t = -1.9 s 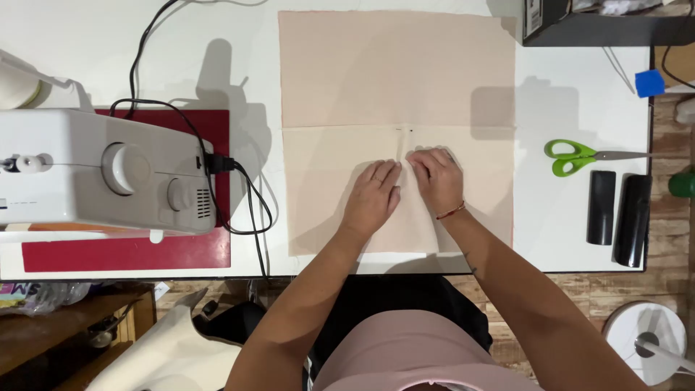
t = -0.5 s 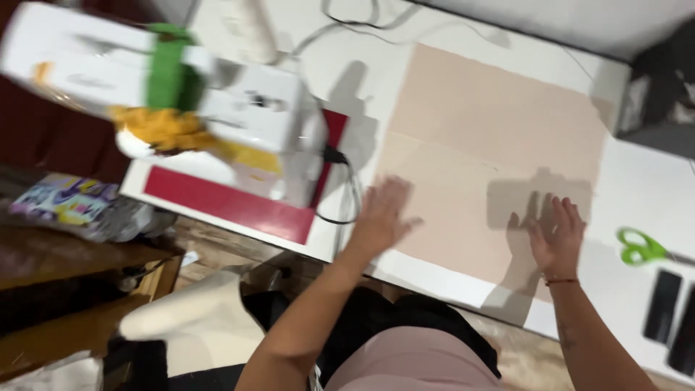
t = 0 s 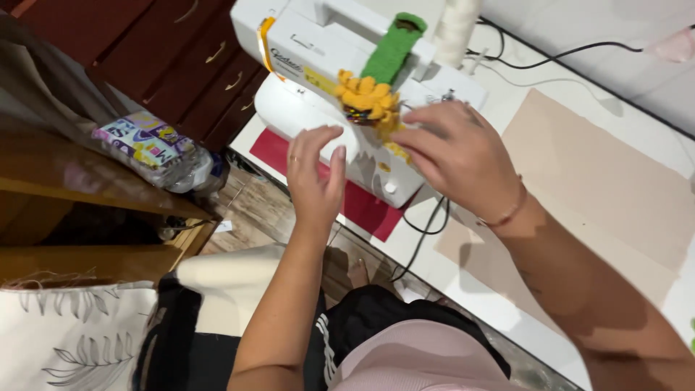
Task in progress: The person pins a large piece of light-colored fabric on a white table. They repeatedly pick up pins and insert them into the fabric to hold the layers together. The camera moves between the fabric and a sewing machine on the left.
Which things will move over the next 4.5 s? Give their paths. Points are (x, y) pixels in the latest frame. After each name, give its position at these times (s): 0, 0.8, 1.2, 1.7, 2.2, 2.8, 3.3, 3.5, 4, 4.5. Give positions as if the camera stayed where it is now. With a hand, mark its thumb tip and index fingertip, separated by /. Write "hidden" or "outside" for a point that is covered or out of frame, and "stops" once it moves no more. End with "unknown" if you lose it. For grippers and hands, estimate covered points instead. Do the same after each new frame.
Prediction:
dark-headed sewing pin: (583, 224) (583, 224) (583, 224) (583, 224) (583, 224) (583, 224) (583, 224) (583, 224) (583, 224) (573, 238)
dark-headed sewing pin: hidden hidden hidden (512, 231) (488, 226) stops
white-headed sewing pin: hidden hidden hidden (527, 235) (487, 251) (486, 254) (624, 325) (677, 358) (675, 350) (672, 342)
left hand: (349, 151)/(345, 135) (343, 122)/(339, 117) (314, 121)/(311, 125) (495, 242)/(497, 237) (449, 273)/(462, 253) (443, 276)/(457, 254) (444, 277)/(456, 259) (455, 274)/(470, 262) (496, 234)/(505, 215) (493, 226)/(492, 223)
right hand: (404, 144)/(396, 140) (366, 124)/(357, 120) (376, 94)/(365, 114) (520, 240)/(524, 237) (483, 258)/(486, 252) (484, 261)/(484, 256) (622, 330)/(629, 335) (678, 365)/(681, 364) (653, 309)/(659, 300) (574, 245)/(577, 240)

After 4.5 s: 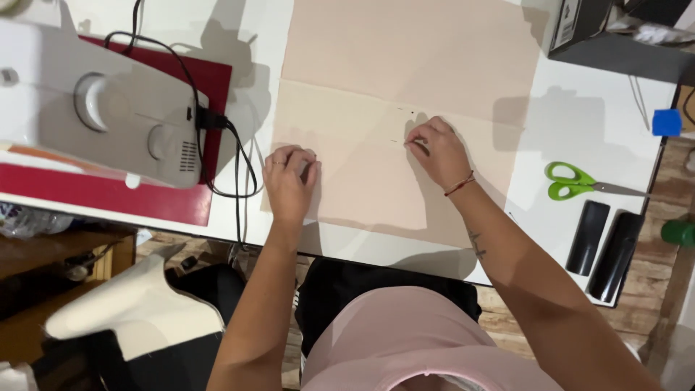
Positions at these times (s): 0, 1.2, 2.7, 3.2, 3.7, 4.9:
dark-headed sewing pin: (406, 111) (402, 115) (534, 215) stops
dark-headed sewing pin: (401, 142) hidden (537, 218) stops
left hand: (316, 164)/(310, 162) (317, 158)/(312, 158) (343, 176)/(351, 160) (272, 197)/(261, 183) (278, 195)/(266, 191) (273, 188)/(272, 174)
right hand: (410, 147)/(411, 141) (412, 119)/(415, 113) (507, 230)/(509, 220) (490, 222)/(499, 219) (485, 228)/(502, 222) (492, 223)/(505, 222)

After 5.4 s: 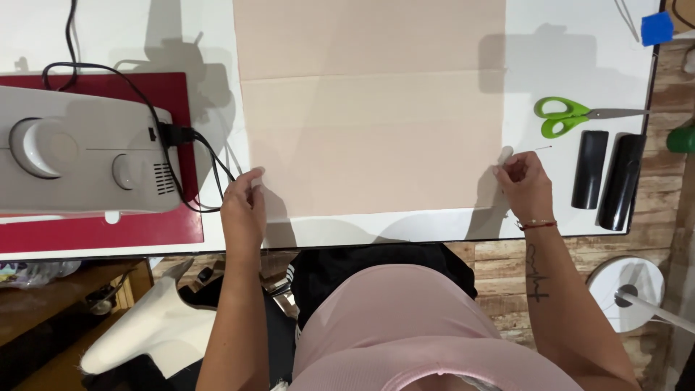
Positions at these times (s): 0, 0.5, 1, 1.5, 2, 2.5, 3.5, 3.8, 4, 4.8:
left hand: (257, 190)/(260, 172) (265, 194)/(259, 175) (246, 193)/(245, 175) (258, 217)/(247, 199) (291, 203)/(280, 179) (316, 200)/(296, 167) (318, 115)/(292, 81) (318, 115)/(290, 80) (311, 112)/(284, 82) (327, 161)/(300, 128)
right hand: (496, 171)/(511, 167) (494, 186)/(509, 179) (492, 188)/(509, 181) (489, 193)/(505, 188) (468, 209)/(475, 193) (404, 189)/(407, 153) (376, 133)/(379, 93) (448, 115)/(459, 74) (487, 106)/(502, 73) (527, 166)/(536, 160)

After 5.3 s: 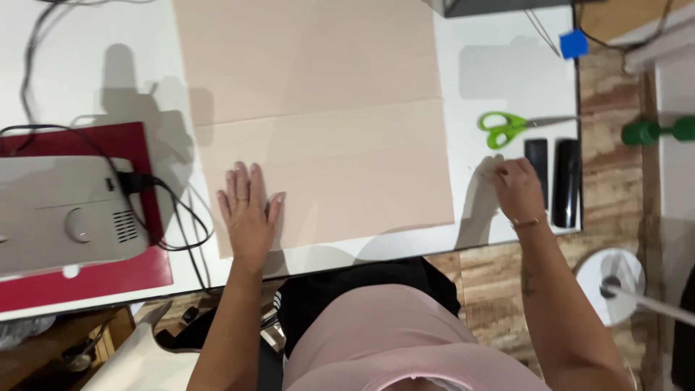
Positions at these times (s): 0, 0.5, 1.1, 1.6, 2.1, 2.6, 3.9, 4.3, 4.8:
dark-headed sewing pin: (491, 171) (342, 116) (338, 117) (333, 116) stops
left hand: (283, 195)/(255, 166) (329, 147)/(326, 121) (326, 149)/(322, 120) (326, 147)/(321, 118) (328, 148)/(323, 120) (327, 147)/(324, 123) (303, 154)/(290, 119) (308, 152)/(293, 116) (367, 175)/(360, 136)
right hand: (493, 173)/(497, 170) (350, 115)/(346, 114) (346, 113)/(339, 116) (342, 111)/(337, 115) (334, 111)/(328, 113) (333, 113)/(327, 114) (357, 133)/(355, 102) (475, 136)/(470, 118) (480, 178)/(484, 173)

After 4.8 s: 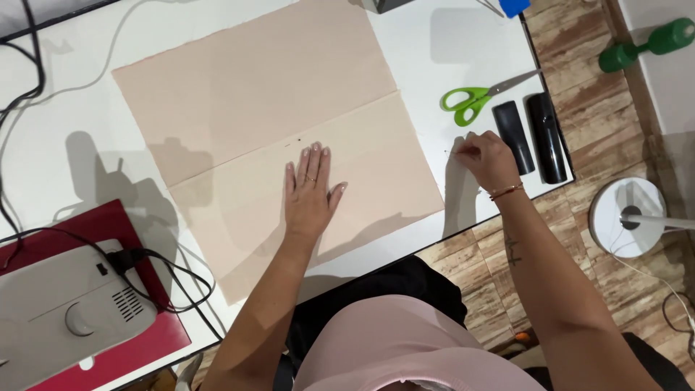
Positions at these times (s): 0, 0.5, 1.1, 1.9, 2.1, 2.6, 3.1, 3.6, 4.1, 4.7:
dark-headed sewing pin: (456, 152) (341, 155) (314, 167) (307, 170) (307, 169) (308, 172) (307, 158) stops
white-headed sewing pin: (448, 156) (448, 156) (448, 156) (448, 156) (448, 156) (448, 156) (448, 156) (446, 151) (452, 163) (439, 195)
left hand: (345, 186)/(327, 151) (334, 194)/(319, 166) (317, 200)/(309, 176) (307, 203)/(301, 180) (303, 199)/(296, 179) (306, 199)/(301, 179) (303, 211)/(288, 180) (375, 209)/(363, 172) (426, 219)/(426, 195) (425, 223)/(428, 202)
right hand: (459, 156)/(461, 149) (349, 160)/(341, 154) (322, 162)/(316, 166) (311, 165)/(309, 170) (311, 165)/(305, 168) (305, 174)/(301, 170) (331, 181)/(324, 148) (447, 156)/(456, 142) (458, 173)/(453, 167) (441, 191)/(439, 188)

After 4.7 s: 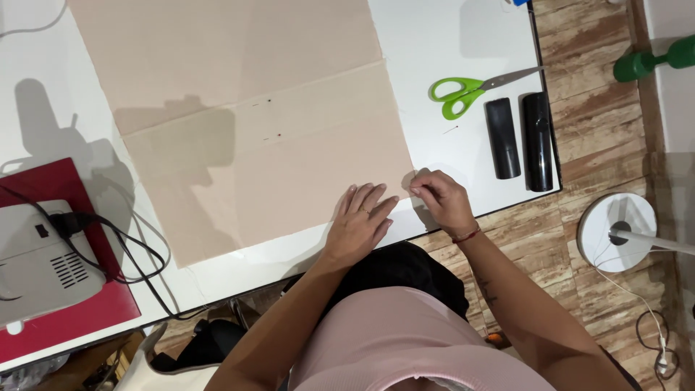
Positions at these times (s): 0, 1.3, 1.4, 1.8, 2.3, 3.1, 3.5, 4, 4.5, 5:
white-headed sewing pin: (409, 192) (396, 196) (396, 194) (428, 180) (412, 185) (408, 192) (402, 195) (394, 198) stops
left hand: (390, 221)/(396, 199) (390, 219)/(392, 196) (389, 218)/(391, 196) (393, 222)/(398, 195) (397, 226)/(401, 199) (394, 224)/(395, 199) (392, 223)/(393, 199) (390, 220)/(394, 201) (387, 221)/(392, 202) (257, 247)/(233, 224)
right hand: (413, 189)/(411, 186) (406, 187)/(402, 189) (406, 187)/(403, 189) (436, 181)/(430, 183) (419, 190)/(415, 190) (418, 187)/(410, 187) (413, 187)/(407, 191) (398, 192)/(399, 190) (416, 200)/(411, 191) (456, 129)/(455, 125)

